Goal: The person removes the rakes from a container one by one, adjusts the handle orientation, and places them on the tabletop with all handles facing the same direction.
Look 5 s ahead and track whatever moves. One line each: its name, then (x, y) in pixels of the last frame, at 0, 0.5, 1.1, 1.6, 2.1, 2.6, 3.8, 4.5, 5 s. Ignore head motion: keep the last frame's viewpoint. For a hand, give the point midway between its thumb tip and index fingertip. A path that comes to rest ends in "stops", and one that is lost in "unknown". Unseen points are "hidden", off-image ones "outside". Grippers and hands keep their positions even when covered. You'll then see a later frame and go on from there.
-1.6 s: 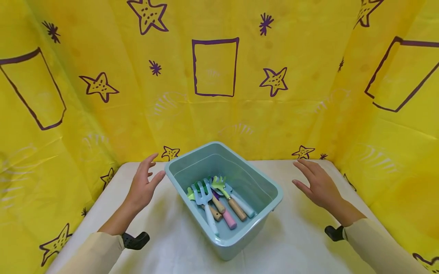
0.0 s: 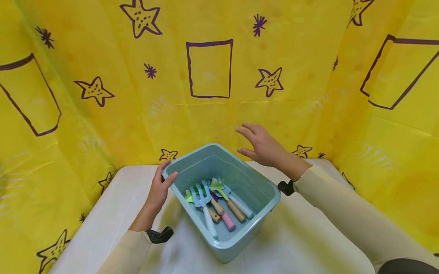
dark green rake with wooden handle: (212, 201) (212, 201) (212, 201) (212, 201) (212, 201) (212, 201) (211, 195) (208, 185) (205, 173)
right hand: (235, 141) (216, 136) (203, 154) (202, 174) (203, 192) (208, 207) (211, 199) (209, 190) (210, 178)

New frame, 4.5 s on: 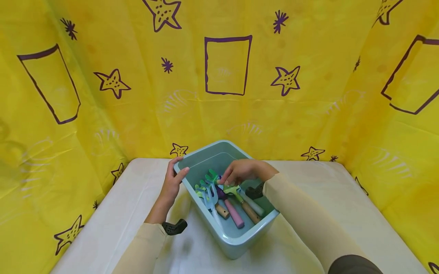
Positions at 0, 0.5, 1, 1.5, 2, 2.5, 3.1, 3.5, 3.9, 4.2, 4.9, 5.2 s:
dark green rake with wooden handle: (221, 181) (219, 170) (225, 154) (248, 145) (277, 156) (291, 176) (295, 182) (293, 178) (291, 175) (290, 173) (292, 174) (289, 172)
right hand: (221, 186) (222, 175) (231, 162) (253, 154) (279, 164) (287, 182) (293, 193) (294, 190) (291, 186) (291, 185) (291, 185) (292, 181)

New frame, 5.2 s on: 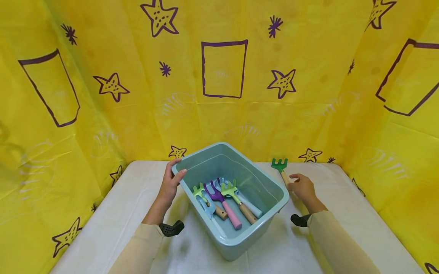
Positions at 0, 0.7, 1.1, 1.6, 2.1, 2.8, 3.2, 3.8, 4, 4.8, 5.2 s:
right hand: (289, 183) (288, 145) (272, 131) (237, 137) (211, 160) (203, 192) (204, 205) (209, 220) (214, 223) stops

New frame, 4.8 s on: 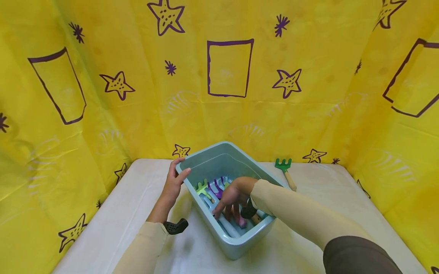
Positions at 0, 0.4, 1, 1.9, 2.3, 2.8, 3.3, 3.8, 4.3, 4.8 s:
light blue rake with pale mint handle: (217, 213) (217, 213) (219, 205) (221, 191) (222, 182) (237, 160) (259, 153) (279, 161) (297, 176) (309, 184)
right hand: (216, 221) (217, 221) (215, 209) (219, 192) (221, 182) (237, 164) (259, 156) (278, 166) (295, 178) (308, 186)

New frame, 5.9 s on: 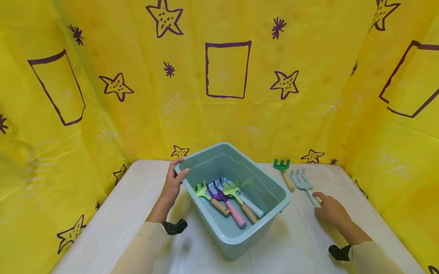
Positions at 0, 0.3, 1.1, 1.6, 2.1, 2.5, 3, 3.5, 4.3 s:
light blue rake with pale mint handle: (309, 193) (309, 193) (307, 184) (306, 182) stops
right hand: (315, 204) (318, 209) (313, 196) (312, 193) (312, 187) (307, 166) (284, 140) (245, 135) (209, 157)

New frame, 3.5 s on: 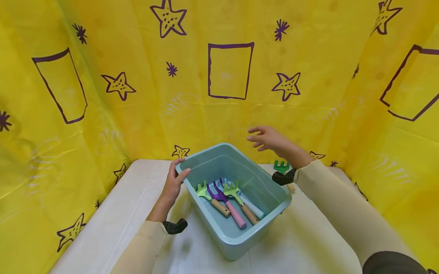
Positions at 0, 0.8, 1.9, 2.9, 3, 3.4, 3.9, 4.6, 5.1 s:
lime green rake with wooden handle: (212, 200) (212, 200) (212, 200) (210, 202) (211, 201) (213, 197) (214, 196) (215, 188) (224, 179)
right hand: (246, 136) (211, 158) (207, 196) (208, 211) (207, 208) (209, 204) (210, 201) (213, 192) (226, 181)

